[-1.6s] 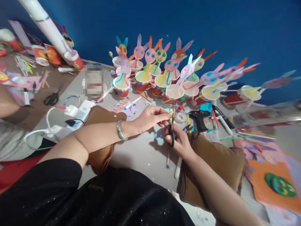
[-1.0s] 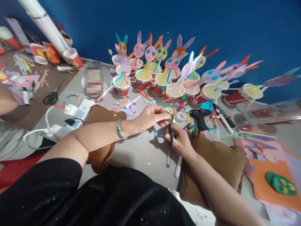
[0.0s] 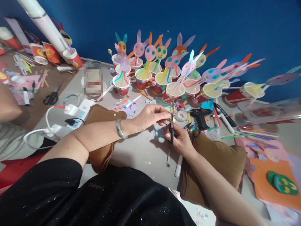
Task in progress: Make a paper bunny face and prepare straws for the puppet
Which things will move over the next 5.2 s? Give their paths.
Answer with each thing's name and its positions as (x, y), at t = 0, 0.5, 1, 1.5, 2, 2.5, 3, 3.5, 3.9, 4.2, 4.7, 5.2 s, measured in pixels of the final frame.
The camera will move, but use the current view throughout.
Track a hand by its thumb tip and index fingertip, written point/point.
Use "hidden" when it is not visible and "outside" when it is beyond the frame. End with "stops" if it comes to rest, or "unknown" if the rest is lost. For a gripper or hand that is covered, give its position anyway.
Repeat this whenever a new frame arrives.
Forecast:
black-handled scissors: (172, 124) (172, 124) (173, 124) (173, 124) (174, 124) (174, 124) (173, 124) (173, 124) (172, 124) (172, 124) (192, 118) (187, 119)
tiny yellow paper piece: (170, 118) (170, 118) (171, 117) (171, 117) (171, 117) (170, 117) (170, 115) (169, 114) (169, 113) (168, 113) (168, 113) (169, 123)
left hand: (173, 115)/(168, 117) (176, 115)/(167, 117) (171, 114)/(167, 116) (172, 114)/(167, 116) (171, 114)/(166, 116) (171, 114)/(167, 115) (170, 112)/(166, 114) (170, 111)/(166, 113) (169, 111)/(166, 112) (170, 111)/(166, 112) (169, 111)/(167, 113) (169, 123)/(165, 125)
right hand: (163, 133)/(169, 136) (162, 132)/(171, 135) (163, 133)/(171, 136) (163, 133)/(171, 136) (165, 134)/(172, 136) (165, 134)/(172, 136) (163, 134)/(172, 136) (163, 133)/(172, 136) (163, 133)/(173, 136) (163, 134)/(172, 136) (188, 120)/(184, 132) (171, 126)/(171, 129)

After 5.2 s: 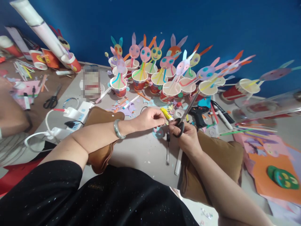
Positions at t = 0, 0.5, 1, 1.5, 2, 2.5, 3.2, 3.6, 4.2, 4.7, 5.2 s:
black-handled scissors: (183, 117) (182, 118) (181, 119) stops
tiny yellow paper piece: (166, 122) (167, 124) (167, 124) (167, 126) (168, 126) (167, 126) (170, 128) (169, 130) (167, 126) stops
left hand: (166, 122)/(162, 124) (166, 115)/(165, 123) (169, 125)/(165, 127) (165, 121)/(164, 127) (168, 126)/(165, 127) (168, 124)/(165, 126) (170, 129)/(171, 130) (170, 129)/(169, 131) (163, 125)/(164, 125) (165, 128)/(166, 125) (168, 126)/(167, 126)
right hand: (168, 125)/(169, 127) (167, 125)/(169, 128) (166, 127)/(168, 128) (166, 127)/(169, 130) (167, 127)/(168, 129) (165, 127)/(168, 129) (168, 127)/(174, 133) (167, 129)/(172, 134) (164, 128)/(170, 130) stops

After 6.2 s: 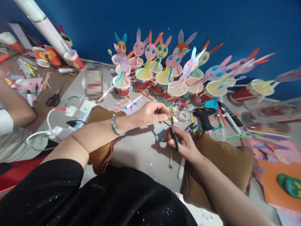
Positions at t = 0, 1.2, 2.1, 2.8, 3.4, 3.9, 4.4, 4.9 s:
black-handled scissors: (173, 128) (172, 128) (176, 126) (184, 119) (191, 123) (188, 123) stops
tiny yellow paper piece: (169, 117) (169, 116) (167, 114) (166, 121) (164, 128) (163, 133) hidden hidden
left hand: (169, 118)/(167, 117) (168, 116)/(166, 116) (167, 114)/(165, 115) (165, 123)/(163, 125) (160, 134)/(158, 135) (159, 133)/(156, 135) (151, 156)/(150, 158) (147, 152)/(147, 152)
right hand: (167, 140)/(172, 141) (166, 138)/(172, 141) (172, 135)/(173, 140) (177, 127)/(189, 132) (188, 126)/(192, 125) (163, 134)/(164, 136) (191, 121)/(190, 121) (169, 117)/(173, 118)

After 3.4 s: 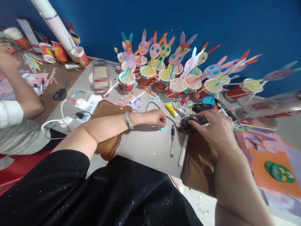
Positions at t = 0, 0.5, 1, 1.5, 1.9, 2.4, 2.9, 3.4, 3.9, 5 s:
yellow glue tube: (171, 109) (171, 109) (171, 109) (170, 109) (175, 112) (171, 117) (167, 121) (166, 123) (170, 120) (168, 121)
light blue paper oval: (164, 128) (164, 128) (164, 128) (163, 127) (162, 124) stops
left hand: (163, 126)/(161, 128) (162, 125)/(160, 127) (155, 146)/(153, 148) (151, 142)/(151, 143) (150, 139)/(151, 144) (154, 134)/(152, 138) (148, 131)/(149, 133) (150, 133)/(151, 135) stops
right hand: (189, 119)/(192, 118) (166, 126)/(167, 128) (191, 114)/(190, 115) (170, 112)/(174, 113) (169, 118)/(173, 119) (166, 122)/(170, 121) (164, 127)/(166, 126) (164, 127)/(164, 127) (166, 124)/(167, 125) (164, 125)/(168, 126)

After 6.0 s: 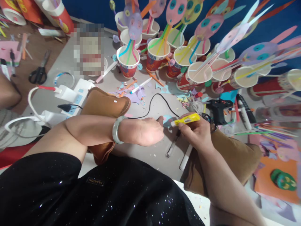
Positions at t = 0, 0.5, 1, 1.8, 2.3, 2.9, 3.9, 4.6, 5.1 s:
tiny yellow paper piece: hidden hidden (178, 120) (173, 123) (173, 122) hidden hidden hidden hidden
yellow glue tube: (186, 119) (181, 116) (182, 114) stops
left hand: (151, 132)/(151, 133) (167, 122)/(167, 126) (175, 120)/(171, 122) (169, 122)/(167, 125) (168, 121)/(166, 124) (160, 121)/(158, 124) (156, 127)/(155, 127) (155, 118)/(152, 127) (157, 124)/(155, 128)
right hand: (177, 122)/(178, 122) (190, 114)/(186, 112) (182, 121)/(182, 122) (174, 122)/(174, 123) (175, 122)/(175, 125) (173, 123)/(173, 125) (170, 123)/(168, 123) stops

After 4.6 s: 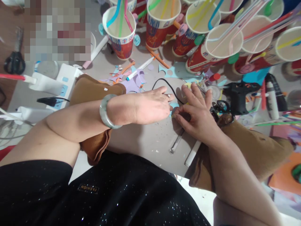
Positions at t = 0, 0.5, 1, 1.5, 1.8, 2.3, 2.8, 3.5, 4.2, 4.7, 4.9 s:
left hand: (157, 110)/(154, 120) (160, 116)/(157, 121) (158, 110)/(154, 117) stops
right hand: (174, 115)/(173, 115) (174, 115)/(173, 115) (175, 114)/(174, 113) (181, 120)/(175, 118) (182, 118)/(173, 116) (178, 119)/(174, 116) (178, 118)/(175, 118) (176, 122)/(172, 119) stops

